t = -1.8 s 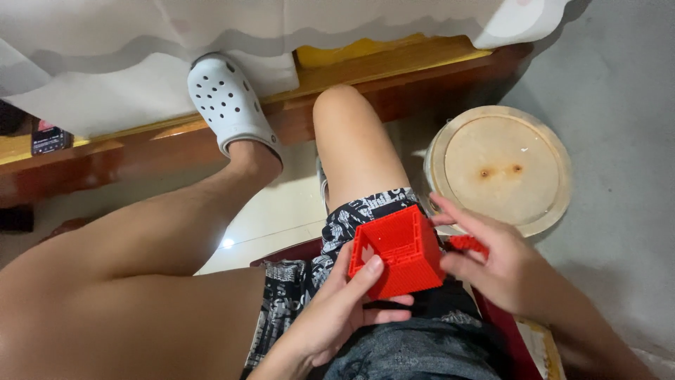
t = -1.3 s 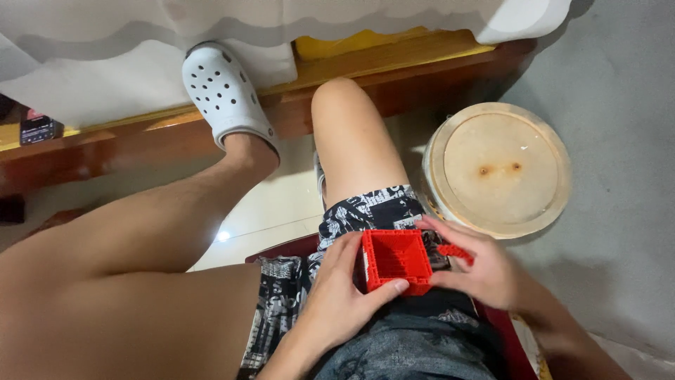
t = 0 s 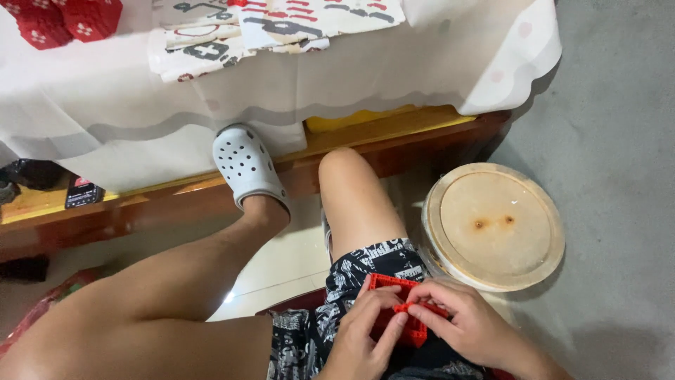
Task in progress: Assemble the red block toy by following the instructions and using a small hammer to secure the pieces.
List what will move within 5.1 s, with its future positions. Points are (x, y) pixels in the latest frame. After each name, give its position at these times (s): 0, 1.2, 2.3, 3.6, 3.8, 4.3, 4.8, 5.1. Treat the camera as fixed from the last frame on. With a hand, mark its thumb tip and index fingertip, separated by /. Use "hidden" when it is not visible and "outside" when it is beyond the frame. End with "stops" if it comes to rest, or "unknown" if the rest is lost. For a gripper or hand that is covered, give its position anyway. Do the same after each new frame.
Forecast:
left hand: (404, 315)/(403, 308) (401, 315)/(406, 308) (405, 317)/(408, 310) (406, 318)/(411, 312) (405, 318)/(408, 316) (408, 320)/(412, 316) (410, 322)/(411, 320) (410, 322)/(411, 322)
right hand: (412, 310)/(409, 309) (409, 307)/(410, 308) (415, 314)/(409, 310) (415, 315)/(414, 321) (414, 317)/(414, 321) (417, 316)/(417, 322) stops

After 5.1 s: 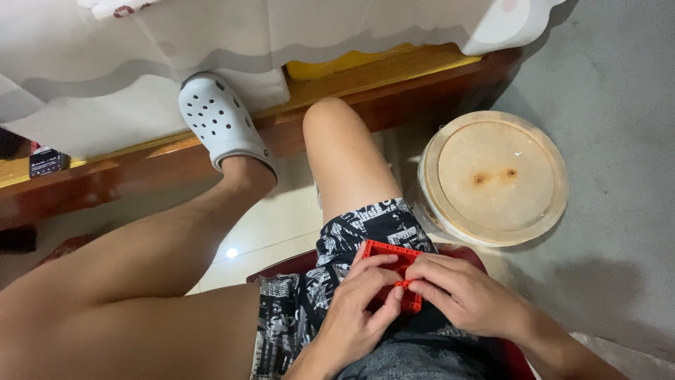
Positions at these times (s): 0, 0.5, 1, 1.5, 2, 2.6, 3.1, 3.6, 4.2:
small red block piece: (403, 284) (399, 280) (398, 279) (405, 279) (399, 285) (398, 285) (399, 285) (386, 279) (375, 279)
left hand: (401, 291)/(403, 289) (392, 283)/(398, 279) (395, 284)/(399, 278) (395, 285)/(398, 281) (399, 294)/(399, 284) (397, 291)/(400, 284) (400, 290)/(400, 289) (390, 281)/(390, 283) (377, 280)/(382, 285)
right hand: (412, 284)/(411, 292) (405, 283)/(402, 273) (405, 283)/(405, 276) (411, 283)/(404, 277) (408, 286)/(403, 284) (411, 285)/(406, 284) (413, 286)/(408, 284) (421, 288)/(411, 282) outside

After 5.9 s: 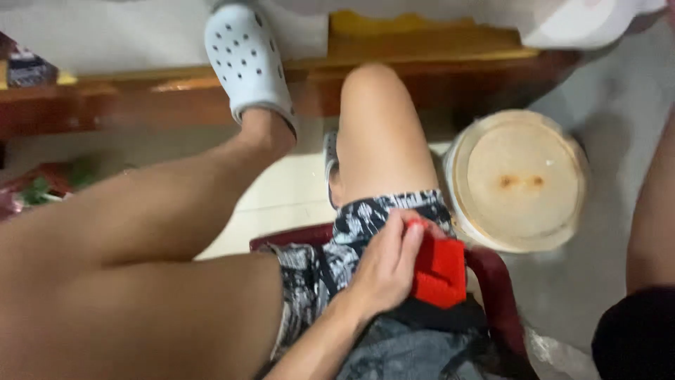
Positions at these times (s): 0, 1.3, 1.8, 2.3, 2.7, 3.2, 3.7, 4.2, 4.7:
small red block piece: (416, 224) (403, 217) (405, 215) (404, 217) (404, 218) (404, 219) (402, 218) (405, 221) (411, 242)
small white hammer: hidden (463, 283) (477, 283) (585, 251) (471, 290) (460, 291) (513, 281) (573, 269) (610, 263)
left hand: (413, 230)/(422, 228) (402, 219)/(409, 228) (403, 218)/(409, 228) (405, 217)/(412, 223) (404, 220)/(410, 229) (404, 221)/(409, 231) (403, 220)/(410, 232) (403, 218)/(409, 229) (414, 244)/(420, 250)
right hand: (606, 76)/(594, 83) (527, 334)/(516, 317) (540, 333)/(528, 333) (553, 342)/(546, 333) (529, 354)/(528, 338) (528, 359)/(509, 342) (560, 353)/(540, 344) (578, 342)/(559, 322) (541, 293)/(532, 294)

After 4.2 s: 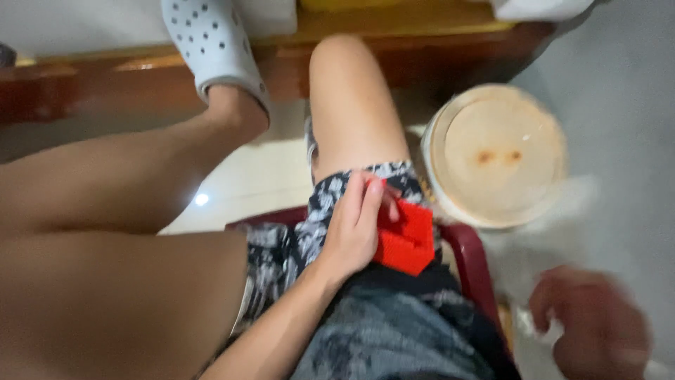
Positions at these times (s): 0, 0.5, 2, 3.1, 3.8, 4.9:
small red block piece: (377, 183) (382, 202) (404, 227) (404, 229) (405, 229) hidden
small white hammer: (551, 227) (579, 209) (489, 281) (492, 282) (476, 287) (464, 278)
left hand: (374, 178)/(382, 191) (384, 202)/(392, 211) (407, 229)/(410, 233) (408, 231)/(411, 235) (409, 233)/(412, 236) (420, 255)/(424, 251)
right hand: (554, 298)/(537, 280) (513, 245)/(503, 247) (428, 274)/(428, 265) (428, 275)/(429, 267) (427, 279)/(428, 269) (425, 279)/(426, 274)

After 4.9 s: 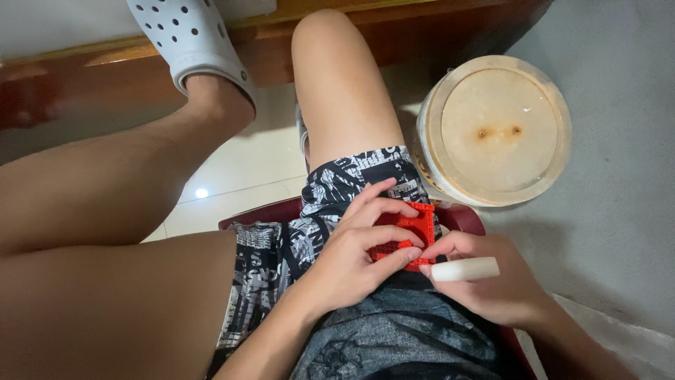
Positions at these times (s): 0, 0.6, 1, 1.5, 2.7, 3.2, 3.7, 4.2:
small white hammer: (464, 269) (458, 271) (442, 261) (455, 256) (435, 255) (436, 252) (489, 227) (449, 276)
right hand: (424, 272)/(425, 267) (436, 278)/(427, 270) (419, 276)/(422, 275) (420, 275)/(429, 274) (419, 275)/(443, 275) (416, 273)/(472, 278) (438, 240)/(455, 255) (416, 262)/(403, 251)

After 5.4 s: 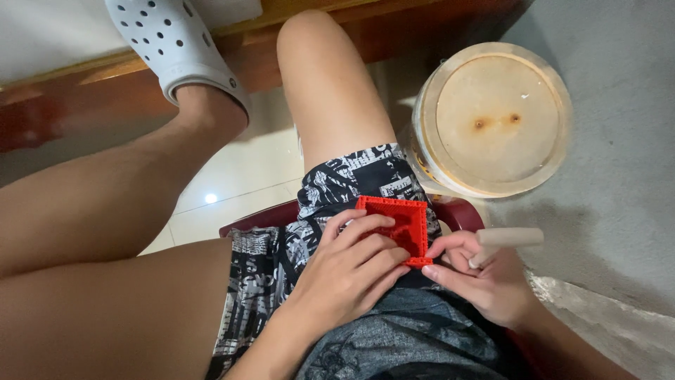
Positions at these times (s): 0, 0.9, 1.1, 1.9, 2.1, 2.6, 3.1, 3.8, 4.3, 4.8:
small white hammer: (496, 244) (495, 245) (494, 247) (492, 252) (490, 252) (486, 249) (483, 244) (495, 257) (491, 263) (485, 264)
left hand: (410, 269)/(405, 256) (412, 270)/(410, 256) (411, 269)/(410, 256) (411, 268)/(411, 257) (412, 269)/(410, 257) (413, 273)/(428, 261) (412, 273)/(426, 261) (413, 267)/(409, 255) stops

